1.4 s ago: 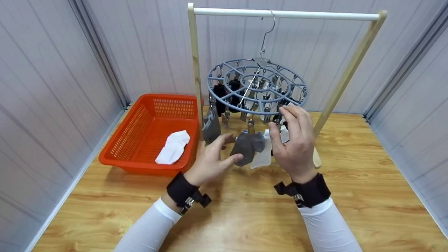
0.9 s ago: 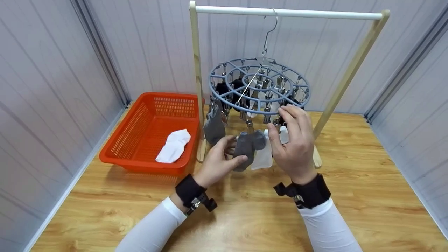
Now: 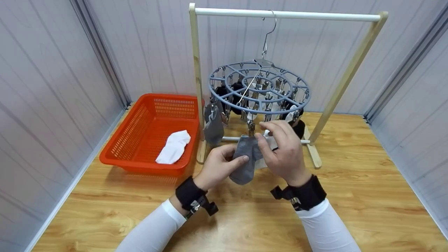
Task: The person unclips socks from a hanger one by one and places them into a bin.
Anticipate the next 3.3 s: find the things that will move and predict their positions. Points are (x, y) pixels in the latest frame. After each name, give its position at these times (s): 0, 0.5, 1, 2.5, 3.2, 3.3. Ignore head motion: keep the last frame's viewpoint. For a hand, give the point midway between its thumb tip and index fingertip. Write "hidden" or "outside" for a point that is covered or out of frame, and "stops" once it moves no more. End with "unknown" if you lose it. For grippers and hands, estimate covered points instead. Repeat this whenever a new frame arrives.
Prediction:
gray sock: (244, 160) (247, 166) (247, 165) (234, 164) (220, 154) (216, 153)
left hand: (245, 154) (247, 159) (249, 160) (238, 159) (221, 149) (219, 148)
right hand: (257, 127) (254, 123) (253, 124) (256, 126) (262, 123) (265, 122)

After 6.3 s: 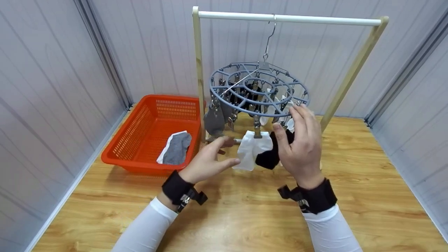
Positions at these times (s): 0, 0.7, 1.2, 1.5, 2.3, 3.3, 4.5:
white sock: (251, 149) (247, 150) (247, 156) (246, 161) (248, 166) (248, 166) (219, 162)

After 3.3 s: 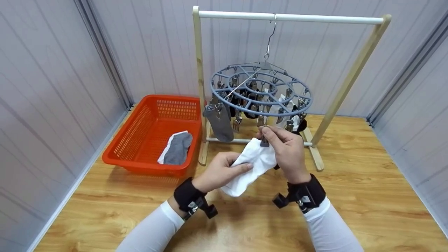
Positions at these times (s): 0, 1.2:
white sock: (249, 166) (220, 163)
left hand: (249, 168) (227, 156)

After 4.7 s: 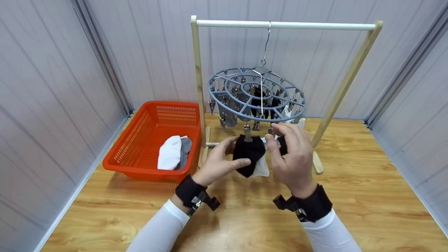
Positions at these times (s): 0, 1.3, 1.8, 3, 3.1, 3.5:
black sock: hidden (252, 167) (252, 168) (237, 171) (233, 170) (219, 162)

